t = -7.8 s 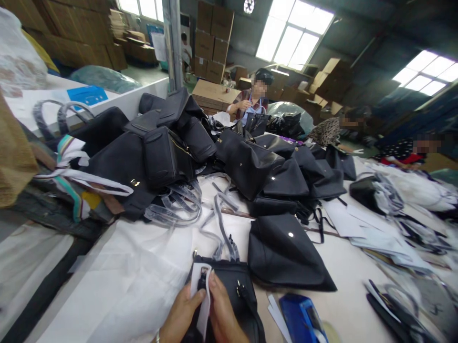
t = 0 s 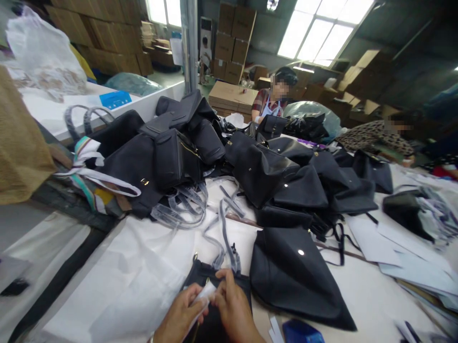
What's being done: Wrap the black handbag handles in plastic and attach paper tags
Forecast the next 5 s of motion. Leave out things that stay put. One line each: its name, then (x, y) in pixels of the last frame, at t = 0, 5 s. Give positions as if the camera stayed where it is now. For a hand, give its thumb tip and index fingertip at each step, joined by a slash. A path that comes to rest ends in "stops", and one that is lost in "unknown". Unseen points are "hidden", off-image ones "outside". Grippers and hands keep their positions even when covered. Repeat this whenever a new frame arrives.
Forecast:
black handbag with gold zipper: (213, 305) outside
white wrapping sheet: (204, 297) (195, 322)
left hand: (209, 297)/(209, 303) (201, 311)/(197, 319)
right hand: (219, 299)/(217, 279) outside

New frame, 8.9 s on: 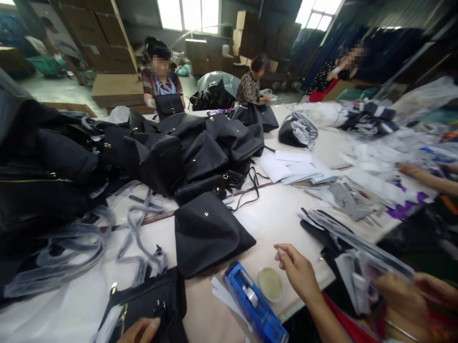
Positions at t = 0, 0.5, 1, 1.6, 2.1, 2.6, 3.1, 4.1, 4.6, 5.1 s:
black handbag with gold zipper: hidden (170, 274) (142, 317) outside (121, 328) (124, 319) (123, 327) (128, 327) (123, 325) (125, 314)
white wrapping sheet: (247, 225) (249, 217) (258, 223) outside (128, 338) (133, 323) (115, 341) (136, 325) (132, 327) (128, 315)
right hand: (280, 250)/(273, 247) (257, 223)/(259, 220) (272, 225)/(272, 218) (154, 307)/(152, 311) (142, 301)/(140, 303) (155, 299)/(152, 292) (151, 298)/(152, 298) (152, 289)/(156, 286) (162, 297)/(156, 291) (150, 309)/(154, 295)

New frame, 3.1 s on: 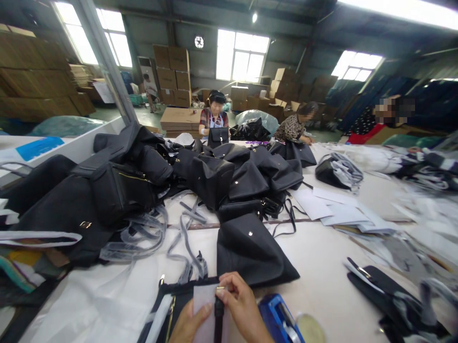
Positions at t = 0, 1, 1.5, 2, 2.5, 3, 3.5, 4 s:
black handbag with gold zipper: (182, 314) (184, 317) (182, 313) (184, 303) (184, 306) (180, 324) (183, 319) (186, 309)
white wrapping sheet: (208, 311) (217, 306) (216, 306) (214, 294) (217, 300) (218, 320) (227, 308) (235, 307)
left hand: (210, 301)/(217, 293) (217, 297)/(219, 285) (219, 293)/(223, 289) (221, 294)/(228, 298) (222, 299)/(227, 291) (226, 302)/(229, 296) (231, 302)/(229, 296) (235, 302)/(235, 308)
right hand: (221, 291)/(221, 292) (219, 284)/(219, 284) (231, 292)/(221, 288) (222, 300)/(217, 291) (220, 289)/(224, 290) (226, 292)/(224, 289) (232, 293)/(234, 296) (239, 290)/(234, 285)

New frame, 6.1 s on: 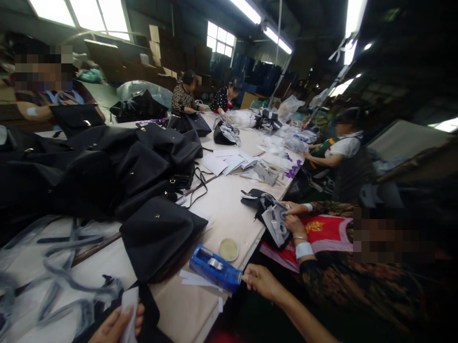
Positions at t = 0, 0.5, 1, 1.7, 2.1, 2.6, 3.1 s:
white wrapping sheet: hidden hidden (132, 324) (123, 314) (123, 315) (130, 319) (121, 332)
right hand: (245, 277)/(246, 283) (246, 274)/(246, 278) (220, 253)/(220, 254) (138, 290)/(140, 273) (143, 278)/(143, 268) (129, 288)/(127, 283) (137, 331)/(138, 316)

